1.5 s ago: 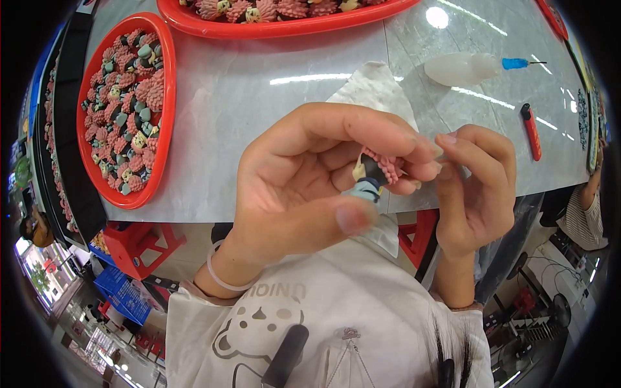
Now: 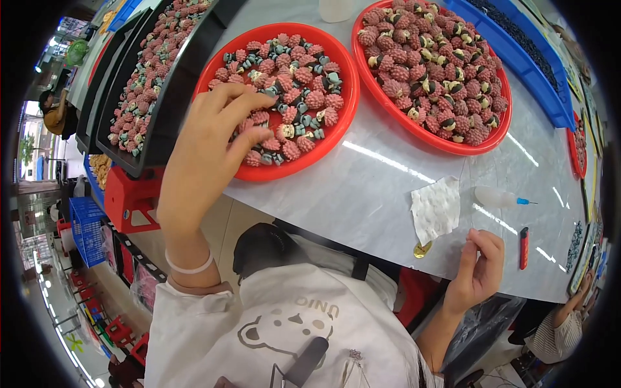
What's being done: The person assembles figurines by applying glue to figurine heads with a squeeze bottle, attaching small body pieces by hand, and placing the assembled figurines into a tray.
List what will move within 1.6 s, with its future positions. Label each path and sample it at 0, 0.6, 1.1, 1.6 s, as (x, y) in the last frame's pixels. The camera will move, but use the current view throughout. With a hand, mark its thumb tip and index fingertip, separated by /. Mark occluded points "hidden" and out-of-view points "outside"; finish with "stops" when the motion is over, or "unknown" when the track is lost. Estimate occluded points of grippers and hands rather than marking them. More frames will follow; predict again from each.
left hand: (259, 127)/(261, 103) (263, 125)/(271, 100) (342, 165)/(328, 131) (394, 227)/(397, 213)
right hand: (474, 243)/(476, 234) (502, 257)/(506, 251) (567, 268)/(570, 277) (585, 246)/(582, 246)

